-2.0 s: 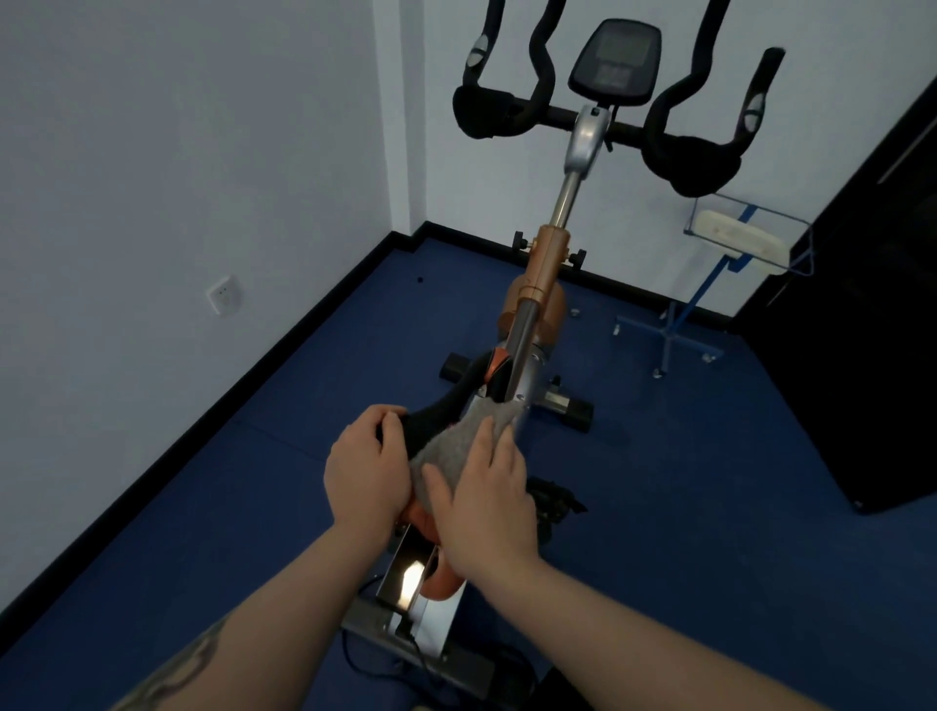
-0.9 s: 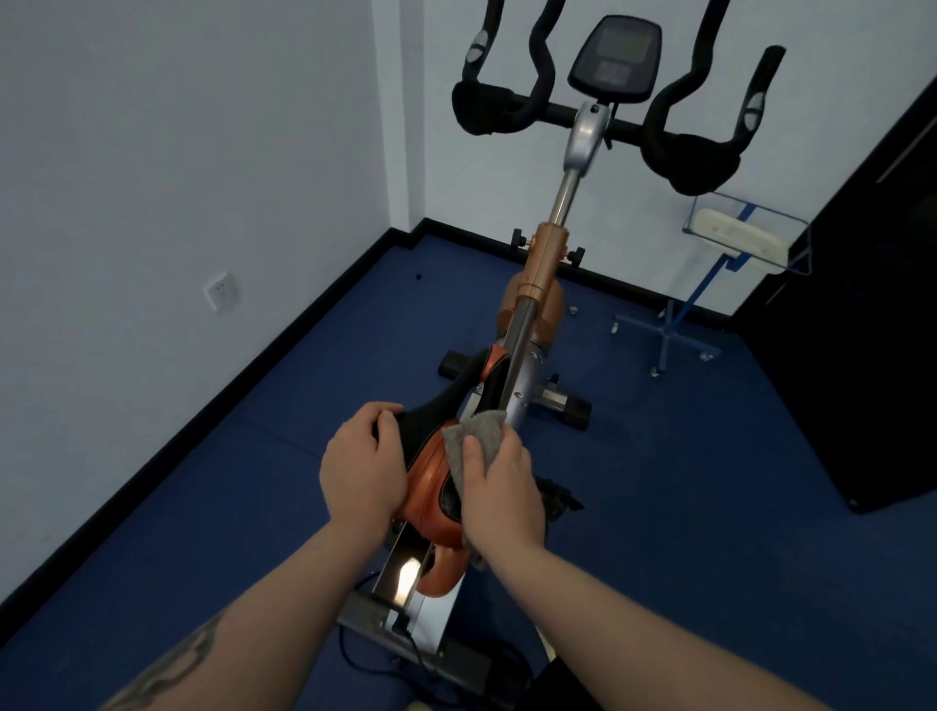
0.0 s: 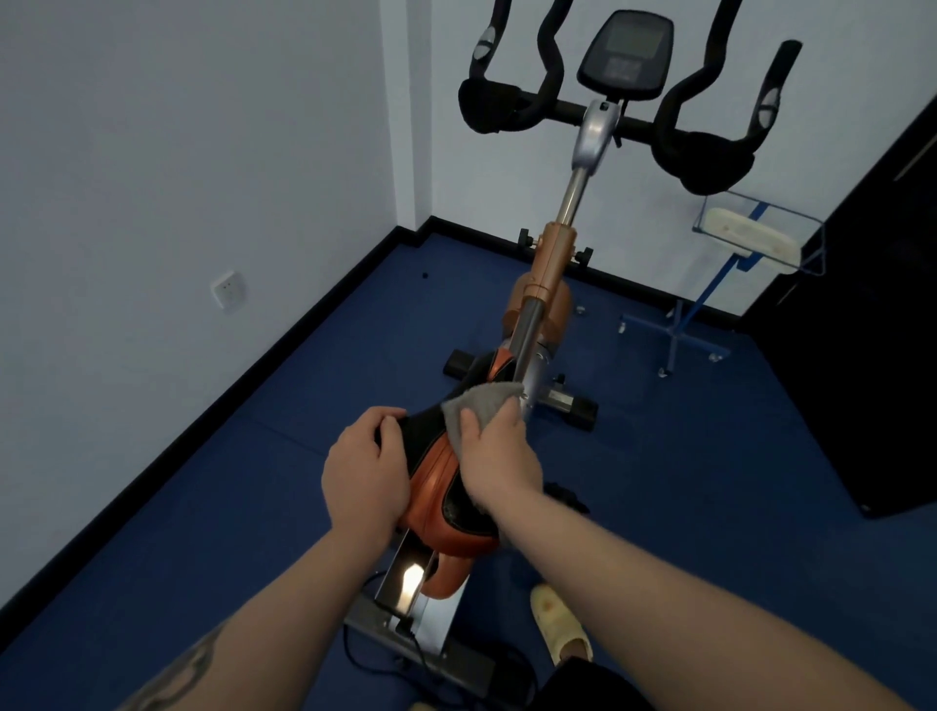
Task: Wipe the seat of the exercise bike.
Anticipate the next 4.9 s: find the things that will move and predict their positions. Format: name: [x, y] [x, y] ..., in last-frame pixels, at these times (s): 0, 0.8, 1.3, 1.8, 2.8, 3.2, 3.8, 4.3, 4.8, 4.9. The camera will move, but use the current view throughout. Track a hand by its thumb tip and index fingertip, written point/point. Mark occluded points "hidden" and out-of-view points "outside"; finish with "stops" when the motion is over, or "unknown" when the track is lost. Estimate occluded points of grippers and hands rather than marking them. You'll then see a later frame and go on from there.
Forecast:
gray rag: [477, 410] [474, 429] [472, 407] [442, 425] [480, 399] [433, 415] [438, 409] [381, 467] [450, 381] [468, 375]
left hand: [386, 419]/[407, 414] [384, 420]/[407, 414] [384, 419]/[405, 414] [368, 415]/[401, 420] [374, 428]/[395, 416] [417, 455]/[395, 421] [439, 491]/[368, 423] [456, 485]/[408, 460] [467, 482]/[377, 425] [444, 472]/[382, 425]
right hand: [471, 404]/[512, 390] [465, 425]/[509, 397] [467, 404]/[510, 376] [437, 431]/[417, 402] [473, 393]/[518, 370] [410, 402]/[406, 404] [400, 404]/[409, 412] [341, 488]/[337, 478] [449, 365]/[446, 363] [460, 384]/[461, 349]

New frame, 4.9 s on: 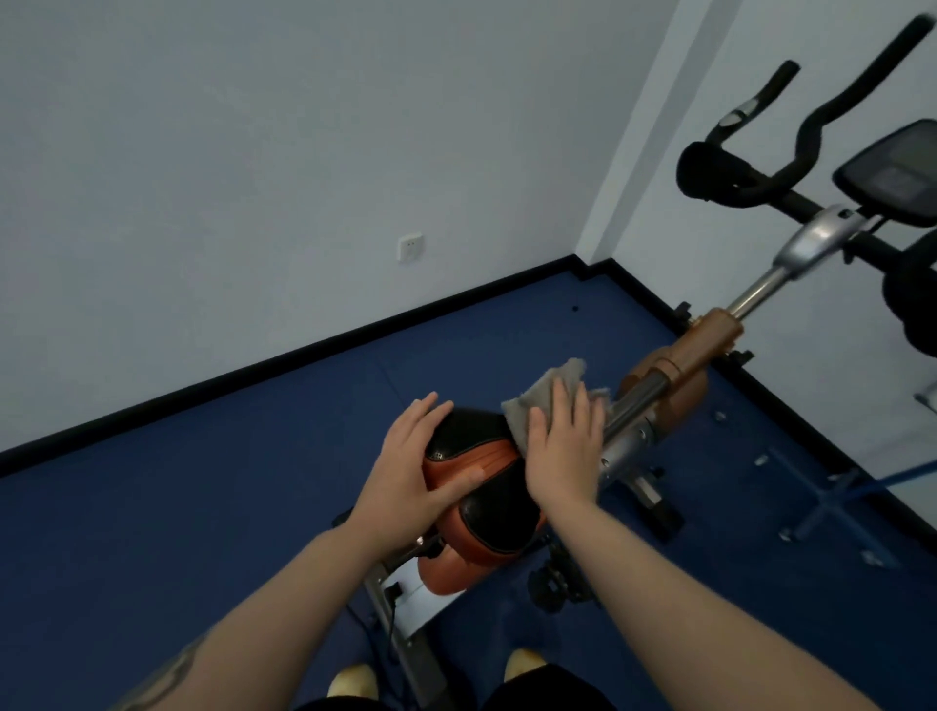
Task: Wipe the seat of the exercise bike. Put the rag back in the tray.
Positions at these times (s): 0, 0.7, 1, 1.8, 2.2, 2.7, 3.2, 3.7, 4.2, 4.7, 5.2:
gray rag: [549, 403] [527, 502] [560, 598] outside outside outside outside outside outside outside outside
left hand: [479, 467]/[453, 401] [501, 502]/[523, 446] [570, 549]/[570, 543] outside outside outside outside outside outside outside outside
right hand: [537, 406]/[556, 378] [543, 466]/[537, 440] [596, 522]/[554, 508] outside outside outside outside outside outside outside outside

